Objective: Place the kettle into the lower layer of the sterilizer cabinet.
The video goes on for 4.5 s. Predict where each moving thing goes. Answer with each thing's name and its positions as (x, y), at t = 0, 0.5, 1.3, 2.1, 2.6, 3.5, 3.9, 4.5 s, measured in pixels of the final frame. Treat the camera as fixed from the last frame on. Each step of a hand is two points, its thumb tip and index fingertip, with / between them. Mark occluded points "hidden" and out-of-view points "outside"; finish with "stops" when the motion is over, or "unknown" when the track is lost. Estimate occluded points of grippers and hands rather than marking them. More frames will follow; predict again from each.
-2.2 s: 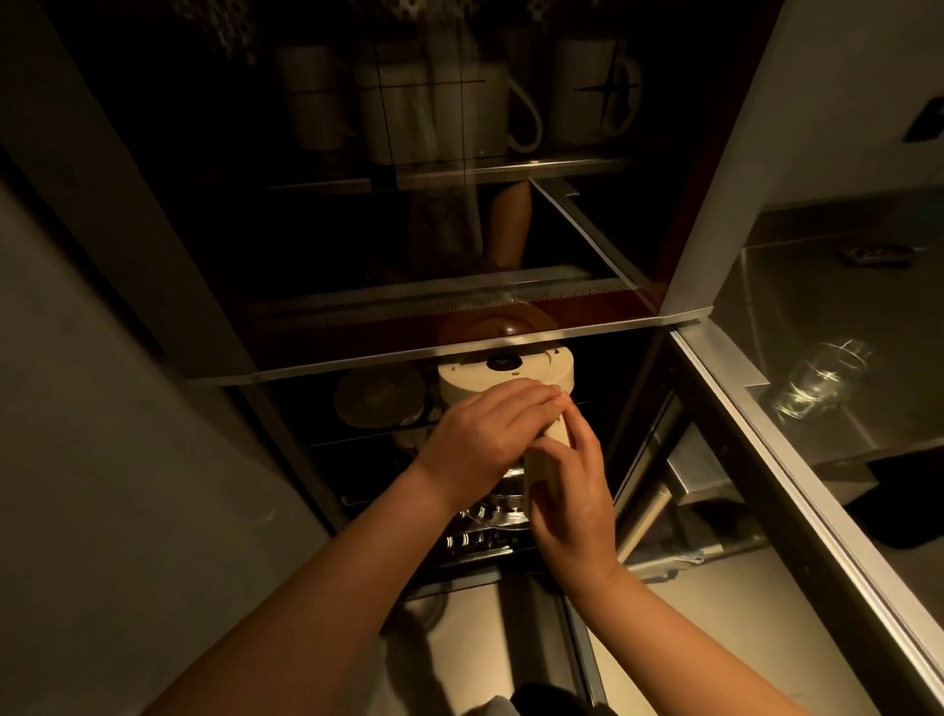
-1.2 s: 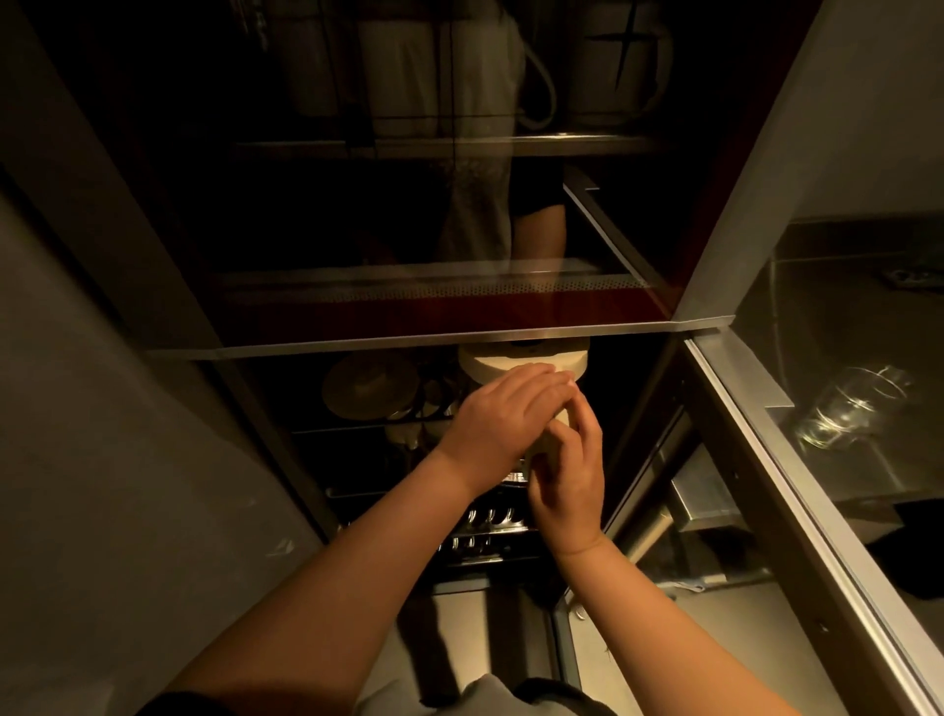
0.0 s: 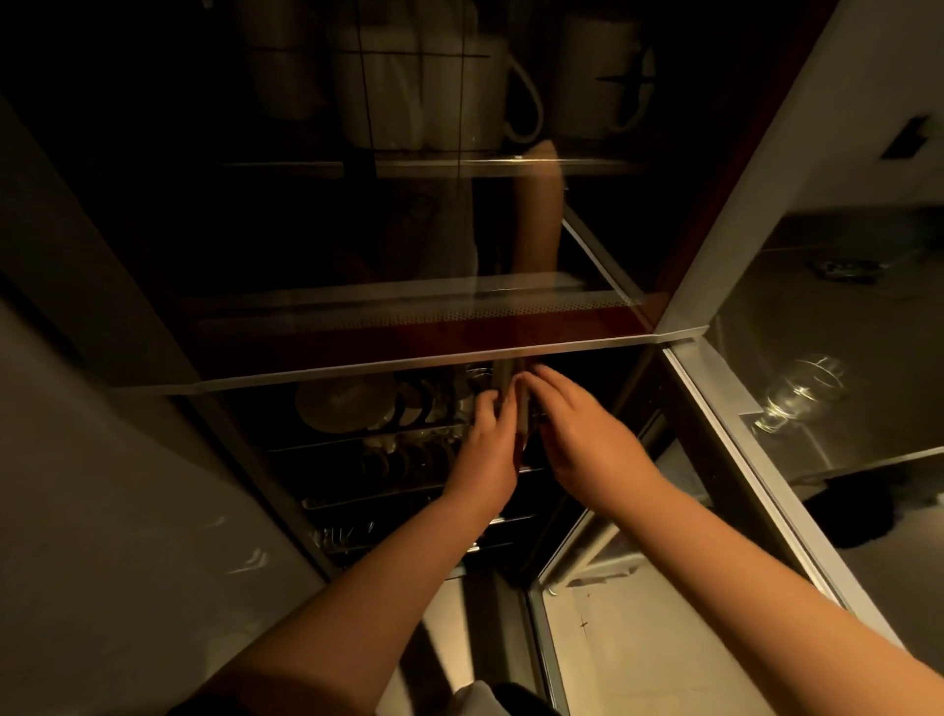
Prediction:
left hand: (508, 446)/(512, 371) (520, 435)/(517, 367) (523, 422)/(524, 384) (540, 453)/(535, 392) (530, 464)/(529, 396) (547, 423)/(535, 412) (614, 419)/(618, 356) (789, 404)/(779, 352)
right hand: (543, 436)/(524, 366) (693, 486)/(670, 402) (678, 446)/(669, 368) (660, 427)/(679, 370) (660, 427)/(679, 371) (662, 426)/(679, 369) (669, 424)/(684, 367) (766, 409)/(786, 365)

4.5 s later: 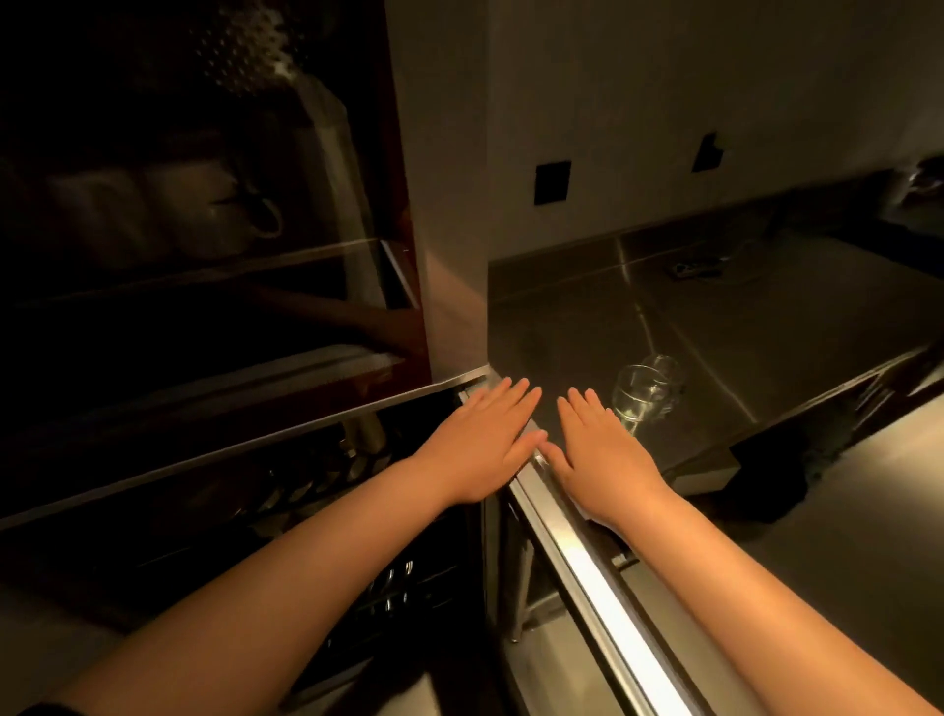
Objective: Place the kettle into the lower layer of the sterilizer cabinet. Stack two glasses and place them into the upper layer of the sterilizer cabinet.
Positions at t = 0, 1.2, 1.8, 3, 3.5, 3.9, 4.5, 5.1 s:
clear round glass with sticker: (662, 378) (662, 378) (671, 382) (640, 353) (639, 357) (638, 359) (638, 363) (661, 339)
left hand: (545, 428)/(541, 378) (640, 401)/(640, 368) (634, 400)/(625, 359) (623, 408)/(598, 351) (623, 405)/(597, 352) (601, 414)/(597, 354) (596, 412)/(596, 354) (622, 390)/(613, 336)
right hand: (538, 434)/(560, 387) (664, 405)/(660, 360) (672, 397)/(665, 395) (640, 385)/(639, 372) (636, 385)/(636, 373) (602, 390)/(667, 348) (596, 375)/(670, 350) (617, 354)/(697, 323)

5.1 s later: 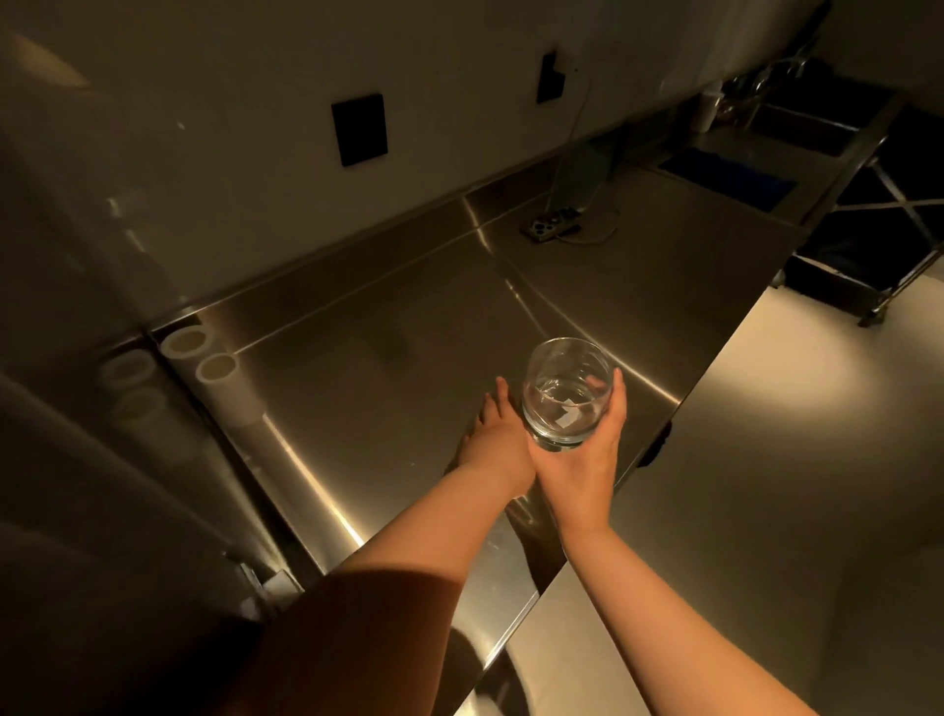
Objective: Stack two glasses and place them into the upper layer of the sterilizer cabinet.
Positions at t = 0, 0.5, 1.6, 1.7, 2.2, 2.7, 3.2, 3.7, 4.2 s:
clear tapered drinking glass: (550, 440) (602, 484) hidden hidden hidden hidden hidden hidden hidden
clear round glass with sticker: (566, 387) (651, 352) hidden hidden hidden hidden hidden hidden hidden
left hand: (522, 456)/(495, 373) (517, 441)/(587, 445) unknown
right hand: (511, 422)/(616, 368) (579, 496)/(766, 294) unknown

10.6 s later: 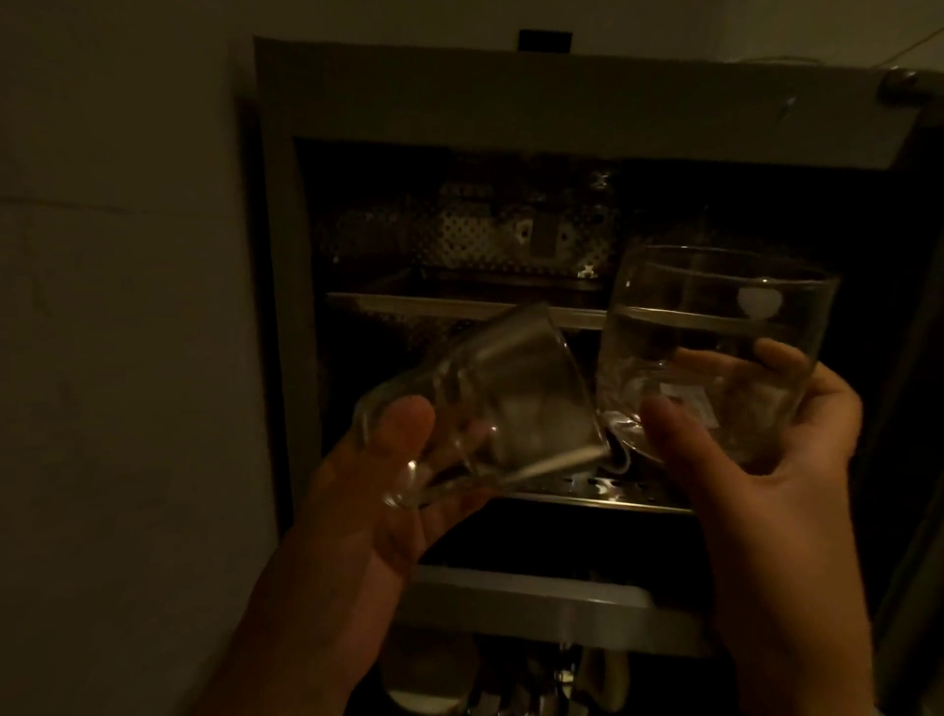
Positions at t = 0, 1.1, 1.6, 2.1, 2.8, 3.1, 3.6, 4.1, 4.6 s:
clear tapered drinking glass: (484, 406) (483, 243) (493, 241) (502, 238) (526, 221) (524, 223) (523, 237) stops
clear round glass with sticker: (712, 359) (675, 279) (669, 274) (665, 269) (657, 258) (654, 253) (623, 264) (617, 258) (605, 267)
left hand: (422, 412)/(447, 407) (529, 232)/(430, 126) unknown
right hand: (673, 436)/(764, 317) (626, 335)/(718, 202) unknown

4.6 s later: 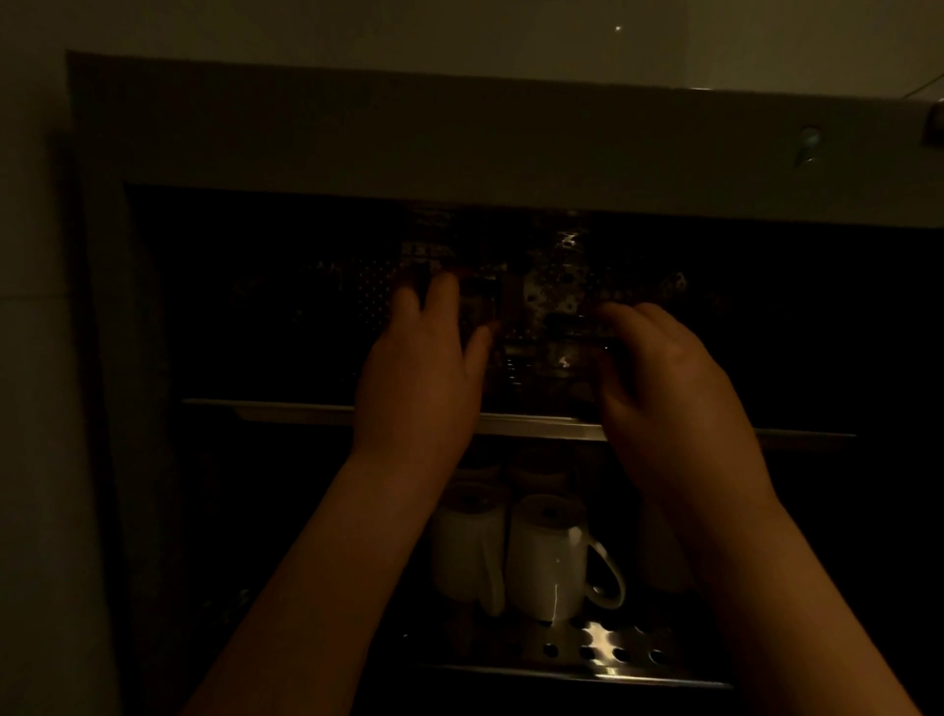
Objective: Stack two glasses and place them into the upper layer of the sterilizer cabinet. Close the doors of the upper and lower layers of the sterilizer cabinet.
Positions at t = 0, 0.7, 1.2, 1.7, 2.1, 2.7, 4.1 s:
clear round glass with sticker: (581, 347) (564, 356) (564, 356) (564, 356) (564, 356) (564, 356) hidden
left hand: (489, 315)/(458, 265) (519, 443)/(476, 381) (523, 431)/(485, 417) (539, 495)/(496, 378) (547, 499)/(498, 390) outside unknown
right hand: (593, 358)/(588, 298) (558, 445)/(586, 384) (532, 430)/(563, 395) (559, 508)/(597, 399) (588, 528)/(628, 407) unknown

